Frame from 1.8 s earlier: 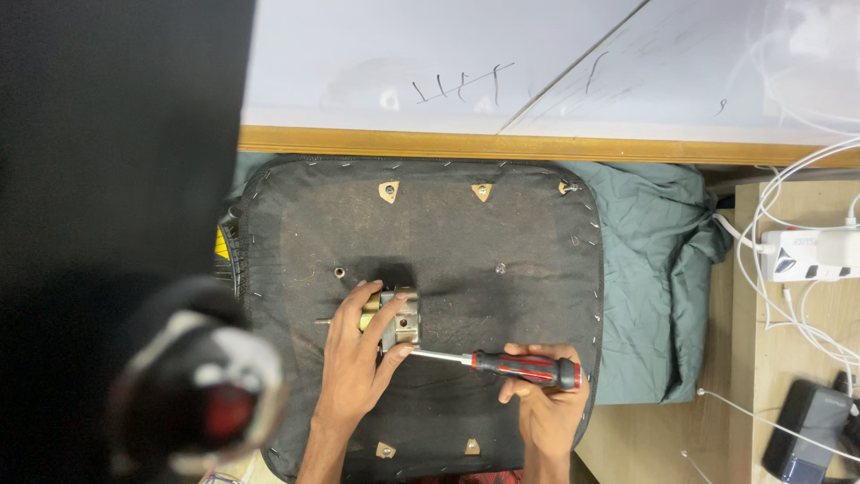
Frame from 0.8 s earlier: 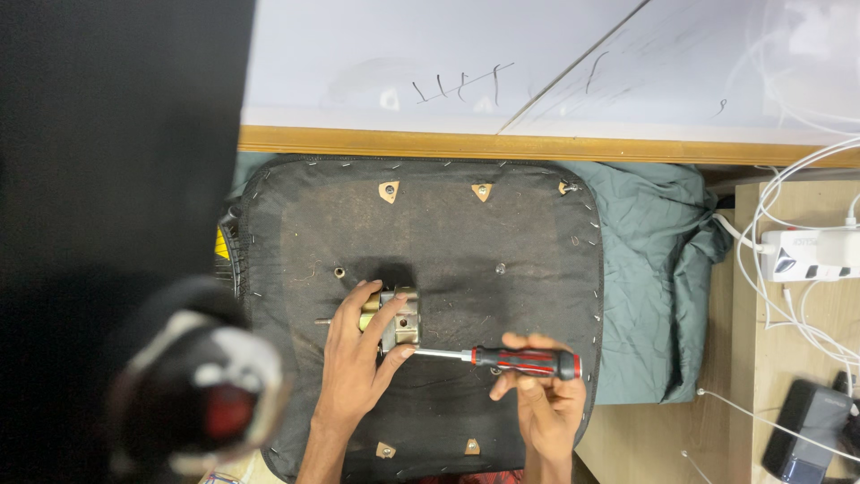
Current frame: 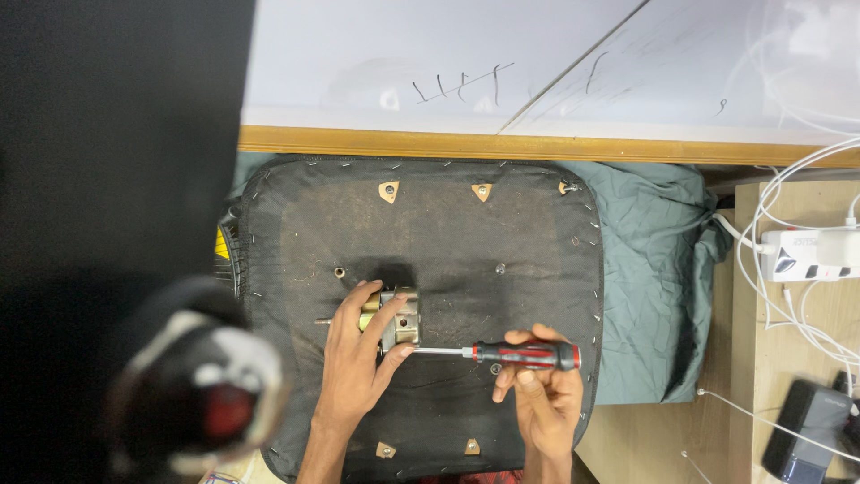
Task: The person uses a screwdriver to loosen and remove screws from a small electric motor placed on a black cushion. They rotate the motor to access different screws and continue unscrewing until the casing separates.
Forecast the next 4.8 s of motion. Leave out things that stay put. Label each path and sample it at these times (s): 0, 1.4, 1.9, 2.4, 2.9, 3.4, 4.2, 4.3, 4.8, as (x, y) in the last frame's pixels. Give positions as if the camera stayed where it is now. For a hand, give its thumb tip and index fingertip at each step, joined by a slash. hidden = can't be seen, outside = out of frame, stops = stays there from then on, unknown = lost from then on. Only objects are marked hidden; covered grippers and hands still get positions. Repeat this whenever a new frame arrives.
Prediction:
red and black screwdriver: (500, 354) (500, 367) (499, 359) (499, 359) (499, 366) (499, 356) (493, 321) (493, 324) (493, 335)
small metal electric motor: (388, 320) (388, 320) (388, 320) (387, 320) (388, 320) (387, 320) (384, 303) stops
left hand: (415, 345)/(400, 296) (418, 352)/(400, 299) (414, 345)/(399, 297) (427, 361)/(399, 298) (425, 360)/(399, 298) (426, 364)/(400, 300) (416, 335)/(395, 276) stops
right hand: (526, 377)/(539, 339) (510, 381)/(532, 356) (520, 384)/(542, 342) (517, 376)/(532, 342) (504, 376)/(529, 355) (517, 374)/(531, 339) (515, 339)/(526, 306) (513, 334)/(523, 305) (512, 337)/(530, 311)

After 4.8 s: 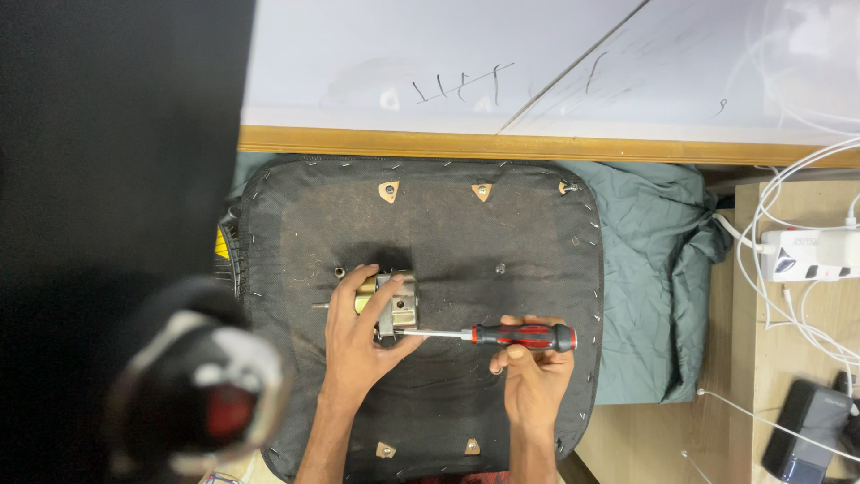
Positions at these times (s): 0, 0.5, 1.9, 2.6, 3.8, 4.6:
red and black screwdriver: (493, 335) (491, 336) (489, 349) (487, 342) (482, 329) (481, 314)
right hand: (512, 337)/(530, 311) (519, 343)/(531, 320) (507, 357)/(524, 331) (516, 356)/(524, 326) (520, 331)/(517, 316) (522, 323)/(522, 289)

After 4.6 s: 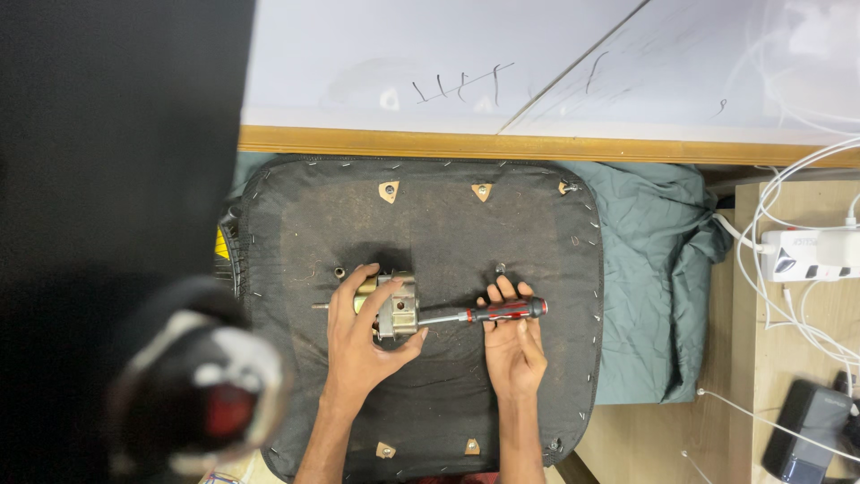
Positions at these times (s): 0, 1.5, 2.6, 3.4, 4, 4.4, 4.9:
left hand: (419, 332)/(396, 281) (420, 333)/(396, 282) (421, 333)/(396, 282) (422, 335)/(344, 307) (406, 340)/(364, 321) (398, 337)/(376, 341) (396, 339)/(385, 340)
right hand: (522, 322)/(522, 288) (498, 324)/(502, 300) (490, 327)/(499, 323) (502, 333)/(511, 298) (501, 333)/(512, 301) (503, 333)/(514, 313) (504, 335)/(514, 314)

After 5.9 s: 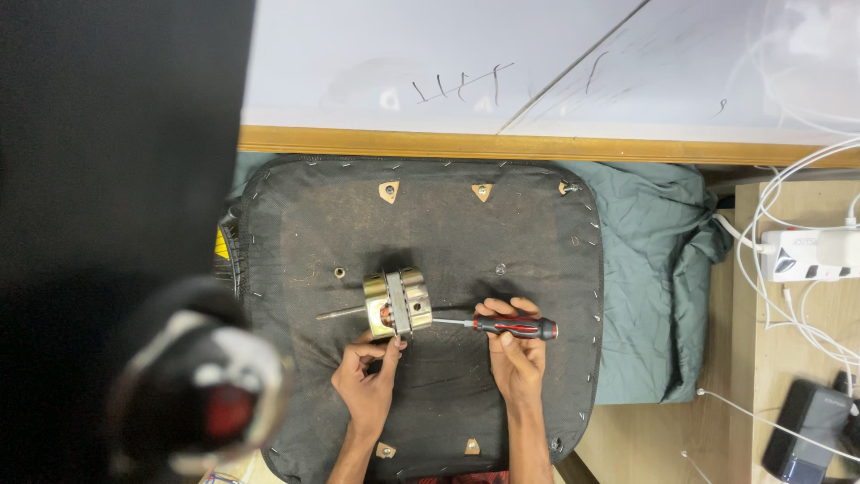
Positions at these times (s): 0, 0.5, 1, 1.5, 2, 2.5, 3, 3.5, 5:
left hand: (394, 343)/(384, 350) (451, 362)/(453, 337) (435, 329)/(445, 309) (441, 327)/(445, 312) (441, 328)/(437, 315) (444, 331)/(441, 318) stops
right hand: (504, 333)/(513, 302) (502, 330)/(511, 308) (499, 330)/(511, 311) (499, 332)/(505, 307) (498, 338)/(501, 307) (506, 345)/(510, 313) (497, 342)/(505, 317) (496, 344)/(496, 319) (499, 337)/(507, 308)

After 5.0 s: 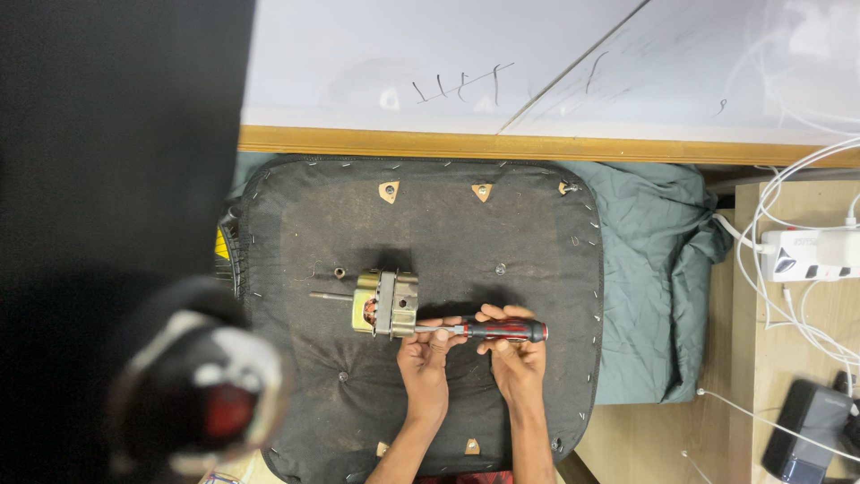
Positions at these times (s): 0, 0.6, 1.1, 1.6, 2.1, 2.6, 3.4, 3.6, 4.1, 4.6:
red and black screwdriver: (477, 329) (479, 332) (480, 334) (477, 336) (477, 339) (478, 337) (479, 334) (479, 335) (498, 337) (492, 337)
left hand: (444, 330)/(443, 320) (448, 332)/(444, 323) (450, 332)/(453, 324) (451, 335)/(451, 328) (450, 337)/(455, 330) (447, 339)/(452, 330) (451, 338)/(457, 330) (452, 340)/(461, 334) (437, 369)/(385, 368) (436, 329)/(354, 300)
right hand: (499, 337)/(507, 309) (495, 340)/(507, 315) (492, 343)/(500, 319) (494, 351)/(502, 323) (494, 354)/(502, 327) (492, 349)/(503, 326) (510, 340)/(513, 309) (498, 346)/(498, 314) (537, 335)/(519, 320) (529, 336)/(512, 321)

